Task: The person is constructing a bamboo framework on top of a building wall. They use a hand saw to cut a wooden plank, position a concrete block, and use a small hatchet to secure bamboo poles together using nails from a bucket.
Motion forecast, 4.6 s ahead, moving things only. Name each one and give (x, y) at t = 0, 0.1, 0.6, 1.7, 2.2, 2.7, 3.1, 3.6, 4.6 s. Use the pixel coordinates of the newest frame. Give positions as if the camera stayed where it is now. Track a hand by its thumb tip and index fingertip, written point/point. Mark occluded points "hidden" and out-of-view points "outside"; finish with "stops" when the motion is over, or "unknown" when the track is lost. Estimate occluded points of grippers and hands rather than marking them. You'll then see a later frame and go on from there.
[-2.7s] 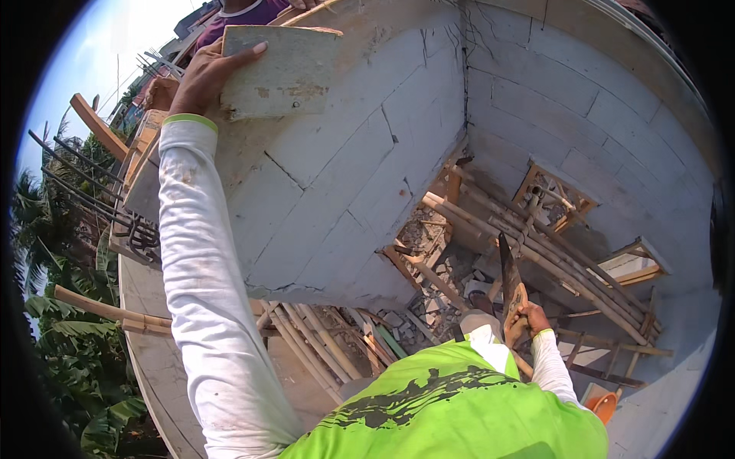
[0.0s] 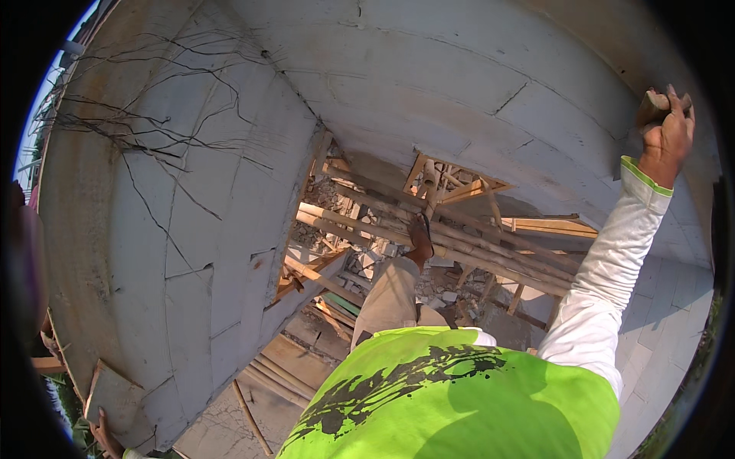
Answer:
small square wooden board: (115, 398) (116, 397) (123, 392) (572, 105) (615, 121) (605, 108) (613, 112) (616, 107) (615, 100)
hand saw with wooden handle: (652, 111) (651, 117) (666, 101) (656, 124) (629, 261) (530, 349) (538, 354) hidden hidden
right hand: (660, 79)/(673, 85) (669, 108)/(682, 120) (669, 103)/(675, 112) (654, 100)/(658, 104) (621, 246)/(624, 255) (506, 314)/(508, 318) (515, 319)/(514, 323) unknown

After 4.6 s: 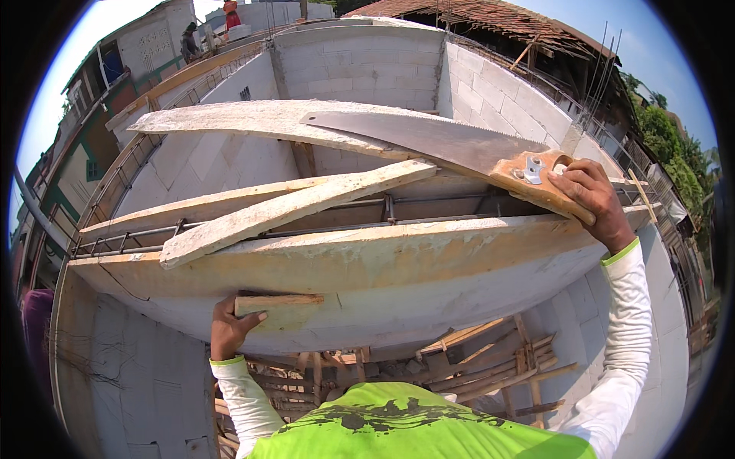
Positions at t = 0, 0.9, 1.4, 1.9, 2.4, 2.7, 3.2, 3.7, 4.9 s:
small square wooden board: (279, 305) (308, 333) (365, 379) (308, 351) (288, 368) (298, 366) (338, 349) (349, 342) (468, 431)
hand saw with wooden handle: (459, 147) (496, 156) stops
left hand: (261, 317)/(256, 303) (288, 334)/(284, 318) (339, 387)/(348, 368) (278, 364)/(287, 342) (289, 389)/(287, 381) (296, 390)/(292, 381) (324, 365)/(325, 355) (334, 359)/(340, 345) (506, 244)/(509, 210)

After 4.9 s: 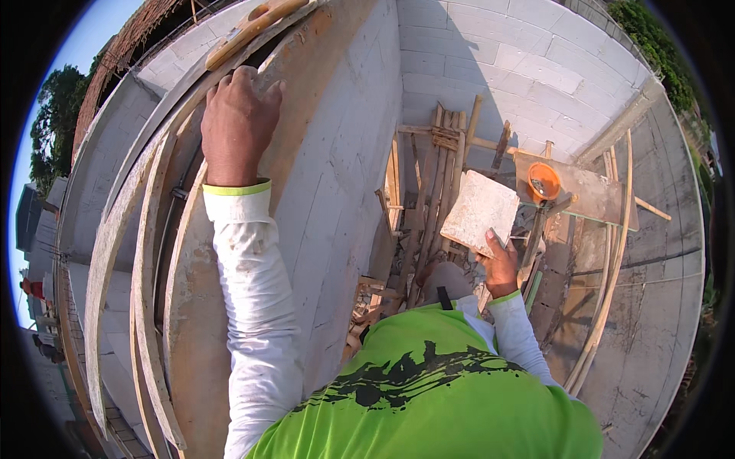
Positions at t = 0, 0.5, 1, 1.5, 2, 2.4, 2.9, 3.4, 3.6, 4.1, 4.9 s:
small square wooden board: (480, 213) (497, 223) (482, 221) (500, 220) (493, 157) (510, 139) (499, 131) (501, 159) (506, 164) (473, 118) (467, 169)
left hand: (278, 87)/(250, 72) (271, 96)/(241, 79) (241, 107)/(228, 101) (230, 88)/(220, 99) (372, 76)/(370, 86) (359, 61)/(354, 65) (364, 54)/(359, 58) (366, 53)/(362, 58) (370, 51)/(366, 57) (468, 109)/(464, 113) (464, 163)/(460, 168)
right hand: (490, 235)/(489, 230) (498, 230)/(500, 233) (483, 225)/(486, 230) (499, 223)/(501, 228) (501, 173)/(508, 168) (522, 151)/(516, 149) (507, 139)/(514, 137) (510, 167)/(516, 169) (513, 169)/(519, 172) (488, 120)/(487, 123) (535, 200)/(541, 205)

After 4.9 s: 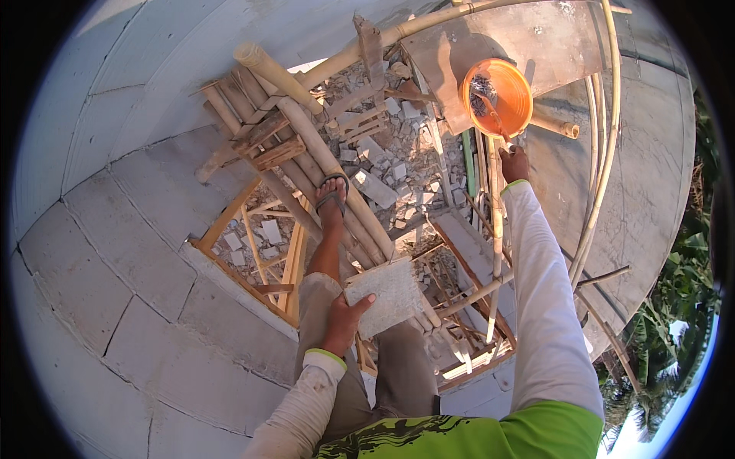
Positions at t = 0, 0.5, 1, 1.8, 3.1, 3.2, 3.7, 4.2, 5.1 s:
small square wooden board: (384, 296) (376, 299) (380, 296) (245, 99) (288, 70) (268, 63) (275, 59) (268, 64) (277, 56)
small hatchet with wooden handle: (496, 120) (484, 112) (537, 141) (422, 157) (334, 10) (329, 11) outside outside outside
left hand: (372, 297)/(366, 288) (365, 302)/(359, 297) (370, 296)/(365, 288) (223, 105)/(225, 103) (268, 75)/(254, 68) (246, 64)/(237, 64) (249, 54)/(242, 56) (247, 55)/(232, 61) (257, 49)/(241, 66)
right hand: (496, 148)/(507, 145) (495, 128)/(502, 127) (524, 178)/(527, 178) (407, 223)/(406, 207) (323, 42)/(334, 52) (322, 47)/(330, 56) (281, 0)/(294, 10) outside (287, 1)/(304, 8)

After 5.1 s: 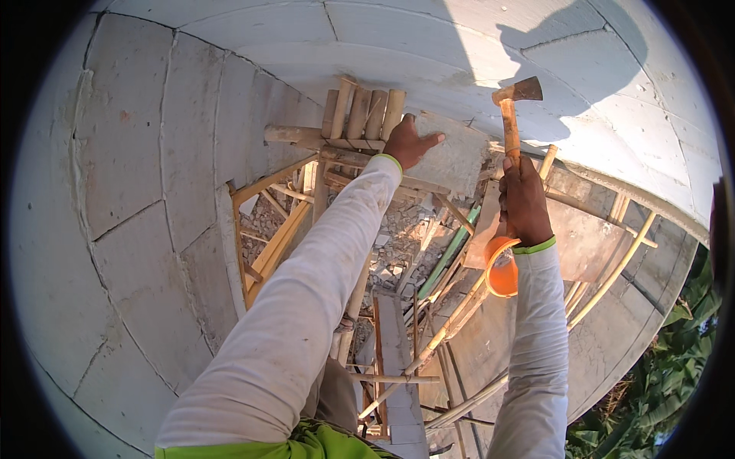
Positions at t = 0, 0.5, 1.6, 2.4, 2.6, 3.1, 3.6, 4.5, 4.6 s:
small square wooden board: (446, 154) (450, 157) (440, 153) (379, 262) (374, 354) (324, 432) (312, 449) stops
small hatchet with wooden handle: (511, 132) (499, 144) (497, 147) (474, 318) (450, 373) outside outside outside outside
left hand: (445, 138)/(414, 124) (449, 142)/(419, 124) (441, 140)/(415, 119) (373, 260)/(397, 281) (365, 346)/(382, 366) (367, 422)/(378, 403) (361, 447)/(356, 446) (347, 458)/(339, 455) (351, 454)/(343, 452)
right hand: (505, 160)/(505, 172) (505, 172)/(507, 176) (492, 178)/(492, 179) (450, 324)/(448, 322) (422, 385)/(415, 376) outside outside stops

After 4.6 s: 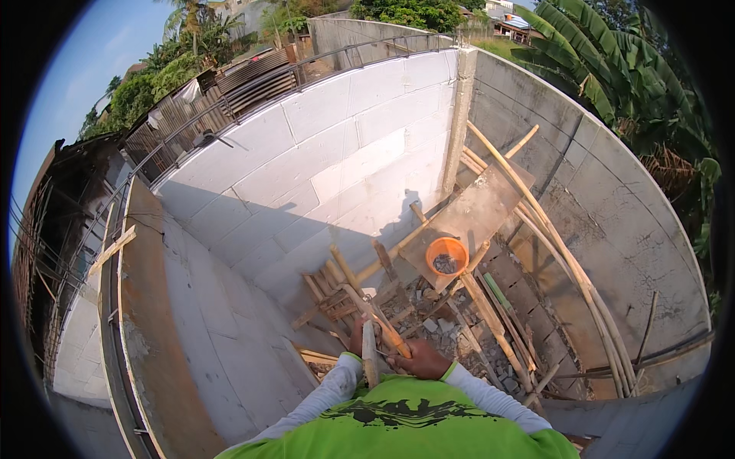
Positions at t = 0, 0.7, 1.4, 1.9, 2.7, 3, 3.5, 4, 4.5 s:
small square wooden board: (370, 352) (363, 360) (364, 361) (365, 357) (371, 364) (379, 361) stops
small hatchet with wooden handle: (388, 329) (388, 340) (388, 338) (395, 337) (400, 343) (407, 340) (401, 345) (411, 346) (407, 343)
right hand: (392, 360)/(397, 357) (392, 366)/(397, 363) (394, 365)/(403, 359) (396, 368)/(405, 365) (400, 372)/(404, 366) (405, 370)/(412, 368) (399, 370)/(410, 368) (407, 373)/(414, 369) (406, 370)/(414, 367)

